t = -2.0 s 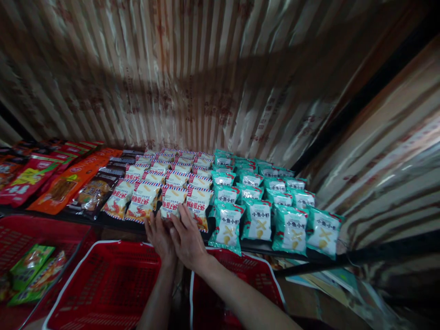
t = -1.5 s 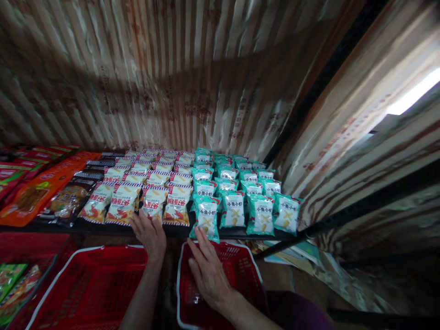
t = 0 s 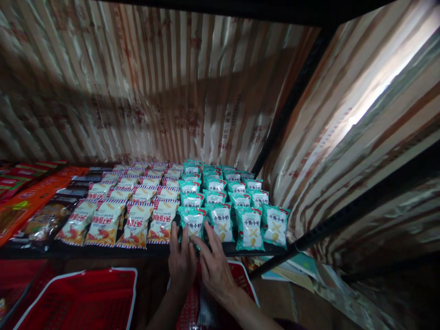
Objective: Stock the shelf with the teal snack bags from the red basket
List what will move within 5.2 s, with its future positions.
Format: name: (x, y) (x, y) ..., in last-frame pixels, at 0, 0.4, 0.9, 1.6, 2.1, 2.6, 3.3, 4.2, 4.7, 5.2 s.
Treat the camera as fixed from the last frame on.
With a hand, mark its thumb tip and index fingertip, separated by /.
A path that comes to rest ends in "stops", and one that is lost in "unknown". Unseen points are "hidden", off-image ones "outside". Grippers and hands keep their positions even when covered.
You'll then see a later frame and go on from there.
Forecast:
right hand: (204, 250)/(194, 233) (203, 173)/(199, 171) (190, 172)/(191, 168) (193, 172)/(195, 172) (192, 176)/(193, 173) (191, 174)/(194, 176) (192, 176)/(193, 173) (192, 169)/(194, 166) (189, 178)/(185, 179) (192, 176)/(189, 177)

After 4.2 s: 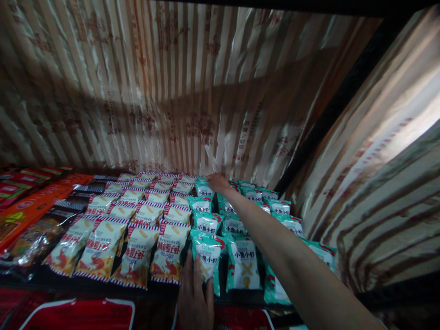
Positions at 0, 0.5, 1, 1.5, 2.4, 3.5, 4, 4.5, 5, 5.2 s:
teal snack bag: (208, 262) (206, 261) (204, 258) (205, 257) (203, 254) (200, 261) stops
left hand: (201, 276)/(196, 256) (203, 276)/(198, 256) (202, 274)/(196, 254) (203, 275)/(196, 254) (204, 272)/(197, 252) (239, 305)/(241, 280) (235, 294)/(238, 270) stops
right hand: (204, 184)/(206, 180) (200, 195)/(196, 196) (205, 194)/(200, 194) (210, 211)/(209, 213) (208, 208)/(205, 206) (261, 283)/(253, 258) (257, 278)/(250, 251) (234, 222)/(227, 221) (238, 206)/(231, 200) (234, 204)/(229, 198)

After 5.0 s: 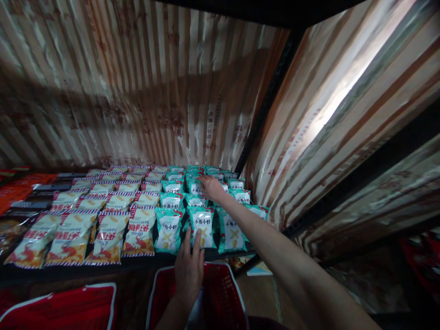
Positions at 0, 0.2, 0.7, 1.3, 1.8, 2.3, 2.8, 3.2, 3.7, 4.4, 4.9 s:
teal snack bag: (259, 215) (259, 215) (259, 215) (259, 215) (259, 215) (259, 215) (259, 215) (259, 215) (260, 225) (255, 223) (250, 222)
left hand: (197, 250)/(199, 231) (196, 249)/(199, 231) (195, 248)/(199, 230) (197, 248)/(197, 230) (199, 265)/(202, 245) (229, 273)/(224, 248) (234, 248)/(227, 232) (233, 258)/(226, 239) (234, 267)/(229, 244) (231, 267)/(225, 241) (230, 267)/(225, 242)
right hand: (201, 186)/(196, 181) (198, 185)/(195, 180) (196, 186)/(190, 182) (204, 190)/(197, 181) (234, 287)/(226, 263) (241, 259)/(236, 240) (245, 249)/(236, 232) (247, 257)/(238, 238) (254, 247)/(251, 230) (256, 236)/(255, 215) (248, 231)/(248, 216)

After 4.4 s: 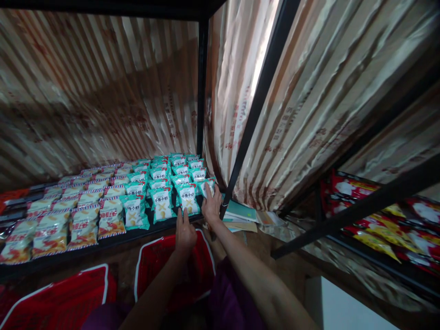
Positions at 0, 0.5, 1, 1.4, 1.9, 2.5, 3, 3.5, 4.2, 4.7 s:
left hand: (189, 225)/(185, 209) (189, 226)/(185, 210) (189, 226)/(185, 209) (189, 227)/(185, 210) (194, 227)/(191, 210) (199, 199)/(198, 189) (206, 202)/(200, 196) (206, 192)/(196, 190) (203, 188)/(196, 186) unknown
right hand: (208, 200)/(206, 184) (202, 198)/(202, 187) (203, 198)/(205, 185) (203, 199)/(206, 187) (204, 199)/(207, 187) (219, 209)/(213, 201) (210, 186)/(212, 178) (209, 185)/(214, 176) (210, 180)/(213, 174) (210, 180)/(213, 172)

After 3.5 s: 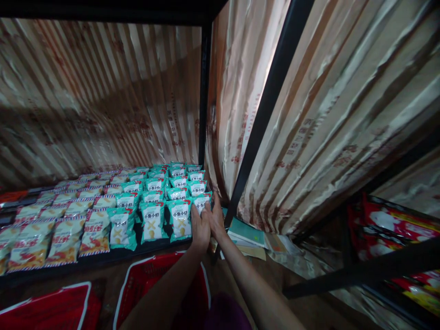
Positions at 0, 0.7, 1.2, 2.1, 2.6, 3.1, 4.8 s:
right hand: (208, 202)/(214, 191) (209, 196)/(214, 188) (209, 196)/(214, 186) (213, 195)/(217, 187) (214, 198)/(218, 189) (206, 193)/(205, 183) (192, 174)/(194, 170)

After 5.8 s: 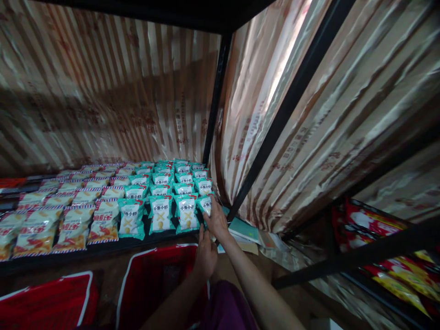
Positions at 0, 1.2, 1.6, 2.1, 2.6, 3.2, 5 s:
left hand: (212, 244)/(210, 228) (205, 247)/(204, 229) (201, 250)/(201, 232) (194, 251)/(193, 235) (186, 252)/(186, 236) (186, 250)/(187, 233) (174, 293)/(174, 292)
right hand: (207, 213)/(211, 196) (206, 209)/(216, 195) (206, 208)/(213, 195) (200, 216)/(204, 201) (191, 221)/(195, 207) (190, 220)/(194, 205) (171, 283)/(161, 286)

